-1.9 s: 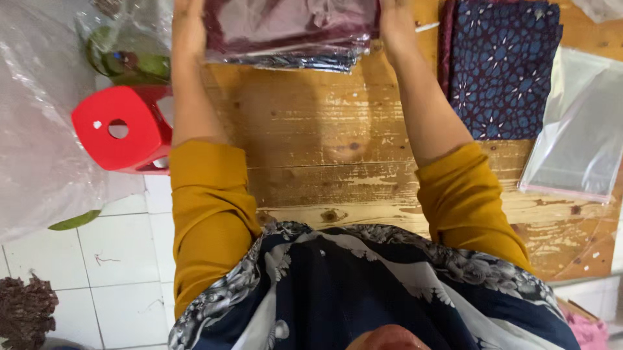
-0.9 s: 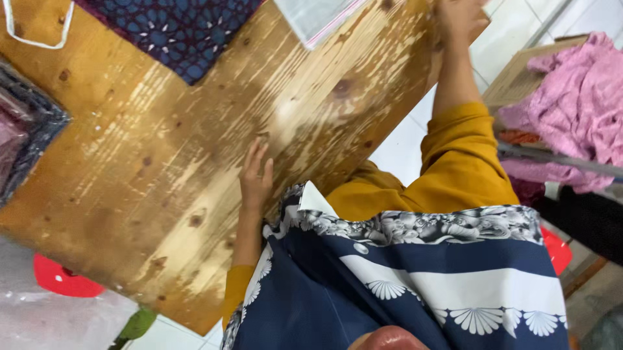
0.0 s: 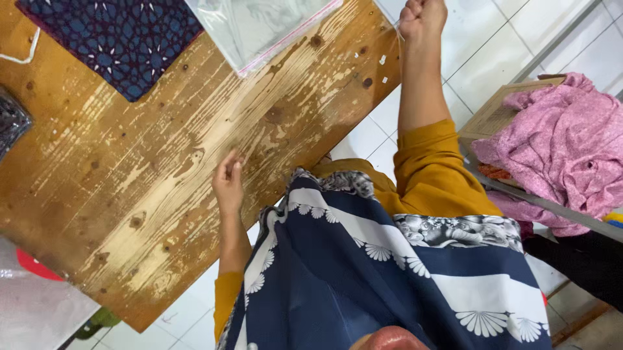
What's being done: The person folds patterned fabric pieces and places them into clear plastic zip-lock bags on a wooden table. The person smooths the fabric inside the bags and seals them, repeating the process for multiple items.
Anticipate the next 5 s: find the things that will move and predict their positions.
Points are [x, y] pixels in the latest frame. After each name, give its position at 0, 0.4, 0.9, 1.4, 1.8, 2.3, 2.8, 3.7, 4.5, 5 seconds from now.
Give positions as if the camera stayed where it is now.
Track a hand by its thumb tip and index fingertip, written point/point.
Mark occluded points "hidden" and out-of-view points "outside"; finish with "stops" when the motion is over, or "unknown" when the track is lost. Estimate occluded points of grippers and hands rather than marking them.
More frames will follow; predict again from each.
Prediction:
single clear plastic bag: [258, 27] [258, 27] [258, 27] [258, 27] [258, 27] [258, 27] [258, 27] [266, 95] [275, 245] [215, 297]
left hand: [238, 164]/[234, 151] [256, 99]/[253, 86] outside outside outside outside [264, 145]/[254, 141] [406, 155]/[406, 147] [275, 217]/[260, 219] [254, 233]/[242, 230]

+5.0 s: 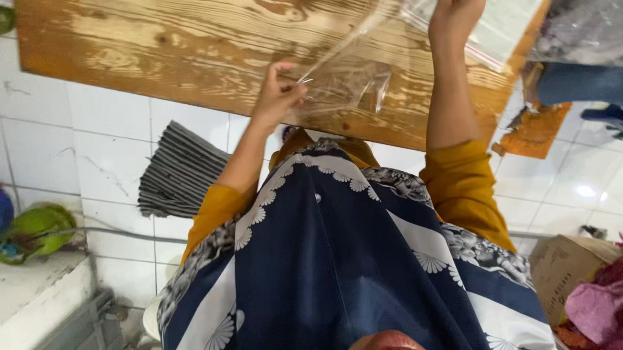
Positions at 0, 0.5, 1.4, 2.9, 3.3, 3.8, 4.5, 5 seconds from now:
single clear plastic bag: [352, 63] [254, 17] [268, 5] stops
navy star-patterned fabric: outside outside outside outside outside outside outside [413, 7]
left hand: [302, 88]/[291, 69] [235, 79]/[224, 70] outside outside outside outside outside outside

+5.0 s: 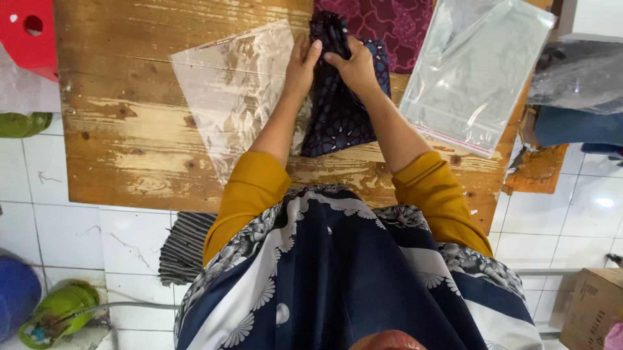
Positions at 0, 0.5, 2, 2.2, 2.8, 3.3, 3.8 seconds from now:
left hand: [320, 42]/[305, 26] [321, 59]/[284, 22] [292, 64]/[279, 46] [294, 64]/[279, 43] [295, 66]/[279, 29] [301, 56]/[275, 29] [299, 36]/[288, 27]
right hand: [329, 55]/[335, 41] [380, 35]/[376, 35] [377, 42]/[389, 15] [382, 40]/[394, 16] [369, 53]/[377, 30] stops

